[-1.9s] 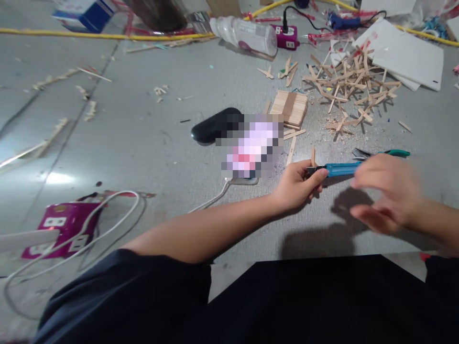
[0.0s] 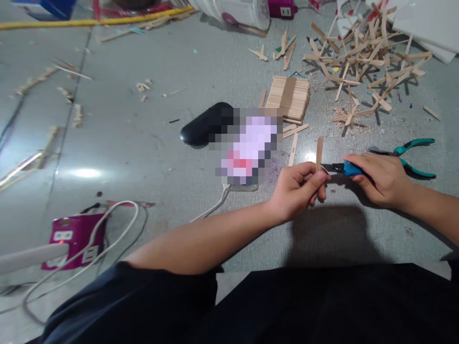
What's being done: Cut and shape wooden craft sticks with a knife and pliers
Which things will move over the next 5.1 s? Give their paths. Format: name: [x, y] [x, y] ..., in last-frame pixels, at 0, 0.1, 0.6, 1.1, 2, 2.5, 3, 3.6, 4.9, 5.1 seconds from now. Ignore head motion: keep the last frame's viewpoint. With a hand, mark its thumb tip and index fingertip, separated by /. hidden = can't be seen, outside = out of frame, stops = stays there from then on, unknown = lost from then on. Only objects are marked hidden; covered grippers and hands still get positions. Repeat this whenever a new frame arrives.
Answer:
blue utility knife: [355, 170] [355, 170] [353, 170] [354, 171] [351, 169] [351, 170] [351, 171] [354, 173] [382, 205] [388, 211]
wooden craft stick: [319, 157] [319, 156] [317, 155] [319, 156] [319, 154] [319, 153] [320, 154] [304, 145] [326, 187] [328, 189]
left hand: [331, 172]/[327, 183] [331, 172]/[327, 183] [328, 171]/[326, 183] [328, 171]/[325, 182] [325, 169]/[321, 182] [327, 169]/[318, 186] [327, 169]/[316, 188] [308, 159]/[312, 177] [318, 170]/[318, 175] [318, 172]/[318, 177]

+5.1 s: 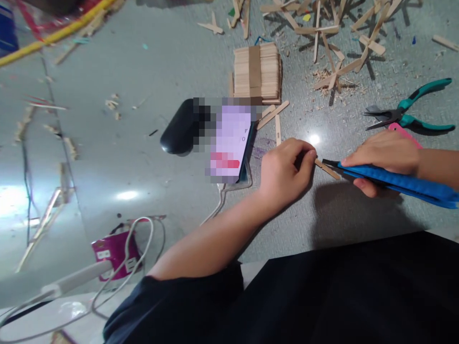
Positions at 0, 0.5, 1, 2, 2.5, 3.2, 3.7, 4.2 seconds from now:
blue utility knife: [394, 182] [388, 182] [391, 185] [389, 189] [388, 189] [395, 190] [396, 181] [396, 187]
left hand: [311, 152]/[313, 157] [312, 153]/[314, 158] [318, 156]/[317, 160] [313, 160]/[309, 159] [315, 160]/[304, 159] [312, 155]/[309, 159] [348, 209]/[332, 169] [344, 231]/[346, 168]
right hand: [351, 181]/[336, 172] [350, 182]/[332, 175] [353, 180]/[336, 180] [352, 184]/[334, 184] [351, 186]/[336, 184] [354, 181]/[343, 180] [358, 175]/[349, 175] [354, 180]/[355, 181]

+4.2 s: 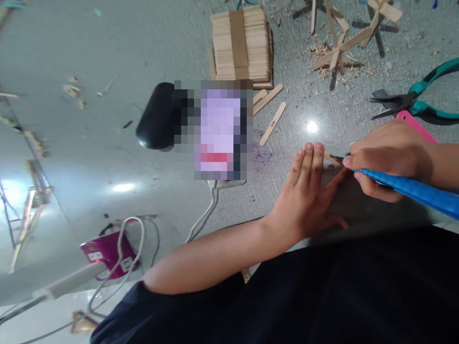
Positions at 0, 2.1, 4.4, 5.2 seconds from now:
blue utility knife: [403, 184] [397, 170] [402, 174] [396, 180]
wooden craft stick: [330, 159] [325, 144] [326, 147] [324, 149]
left hand: [345, 226]/[348, 163] [340, 213]/[344, 150] [337, 211]/[343, 154] [334, 210]/[342, 156]
right hand: [357, 176]/[358, 177] [350, 162]/[352, 161] [352, 162]/[355, 165] [351, 160]/[357, 174]

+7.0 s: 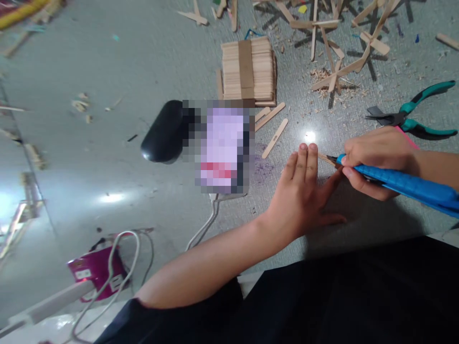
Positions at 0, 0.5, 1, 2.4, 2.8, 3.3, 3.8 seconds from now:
blue utility knife: [398, 182] [404, 180] [406, 182] hidden [402, 187] [396, 210] [396, 208]
wooden craft stick: [326, 159] [329, 161] hidden [329, 170] [330, 168] [326, 173] [327, 170]
left hand: [338, 220]/[342, 166] [337, 218]/[344, 166] [338, 206]/[332, 183] [328, 185]/[335, 150] stops
right hand: [345, 174]/[354, 180] [360, 170]/[362, 174] [357, 173]/[360, 176] unknown

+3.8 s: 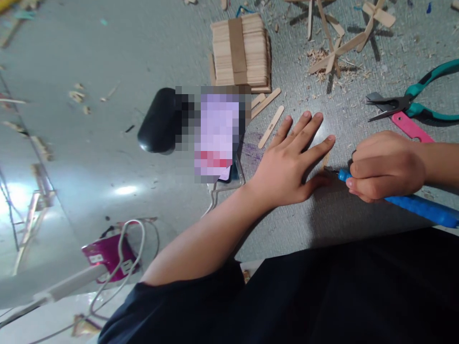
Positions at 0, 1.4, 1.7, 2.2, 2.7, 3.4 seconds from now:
blue utility knife: [396, 199] [398, 194] [397, 179] [394, 206] [404, 199] [413, 193]
left hand: [326, 179]/[335, 140] [328, 181]/[336, 142] [330, 182]/[337, 144] [328, 180]/[338, 140] [326, 181]/[337, 138] [313, 147]/[320, 144]
right hand: [348, 185]/[360, 190] [350, 183]/[362, 192] [349, 178]/[366, 187] [345, 187]/[360, 195] [356, 184]/[367, 188] [361, 179]/[367, 186]

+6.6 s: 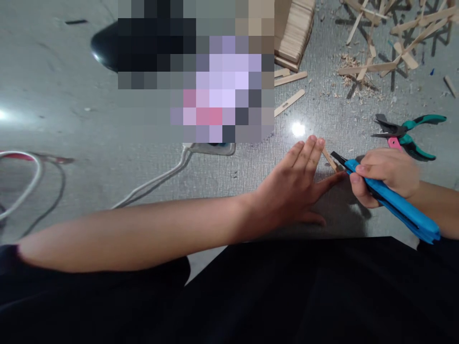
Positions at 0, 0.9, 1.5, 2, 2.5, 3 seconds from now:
blue utility knife: [387, 197] [386, 197] [380, 203] [376, 203] [382, 204] [399, 203]
right hand: [347, 175]/[353, 178] [349, 173]/[353, 180] [346, 176]/[358, 191] [345, 178]/[357, 192] [347, 179]/[354, 189] [363, 182]/[378, 195]

